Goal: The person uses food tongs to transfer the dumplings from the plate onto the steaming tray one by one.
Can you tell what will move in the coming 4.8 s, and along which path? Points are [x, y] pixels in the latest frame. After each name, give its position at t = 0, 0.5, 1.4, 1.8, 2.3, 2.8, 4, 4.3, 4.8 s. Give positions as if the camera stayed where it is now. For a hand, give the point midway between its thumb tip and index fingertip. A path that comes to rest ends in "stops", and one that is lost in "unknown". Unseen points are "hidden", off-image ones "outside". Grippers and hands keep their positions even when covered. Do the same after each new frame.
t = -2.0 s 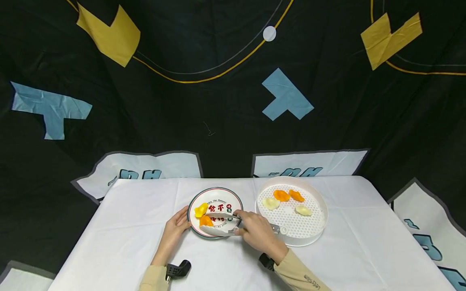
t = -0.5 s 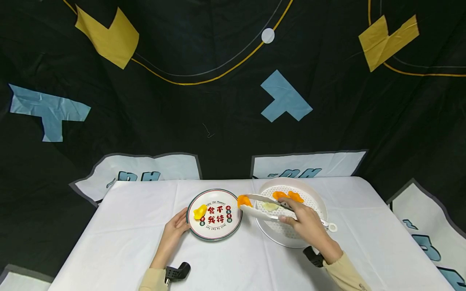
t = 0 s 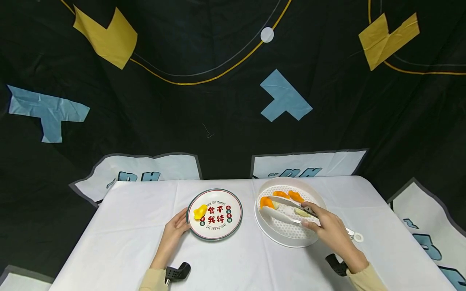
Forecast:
white and metal food tongs: [303, 216] [328, 228] [333, 225] [318, 217] [287, 213] [253, 219] [228, 218] [230, 214] [259, 212]
orange dumpling: [267, 203] [289, 216] [295, 227] stops
yellow dumpling: [200, 212] [200, 212] [200, 212] [200, 212] [200, 212] [200, 212] [200, 212] [203, 208] [228, 201]
right hand: [296, 211] [319, 224] [323, 220] [307, 212] [277, 207] [246, 214] [222, 213] [227, 210] [254, 208]

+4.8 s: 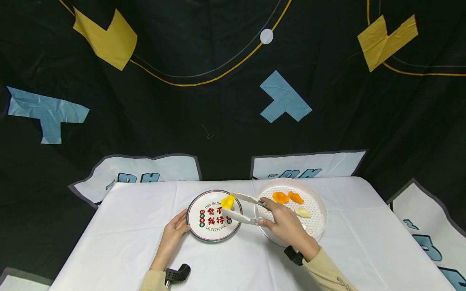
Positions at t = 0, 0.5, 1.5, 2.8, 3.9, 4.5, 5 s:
white and metal food tongs: [259, 213] [291, 216] [314, 228] [313, 226] [275, 219] [251, 229] [249, 235]
yellow dumpling: [228, 202] [257, 200] [279, 213] [274, 218] stops
right hand: [254, 209] [284, 211] [306, 223] [305, 220] [269, 213] [245, 223] [241, 230]

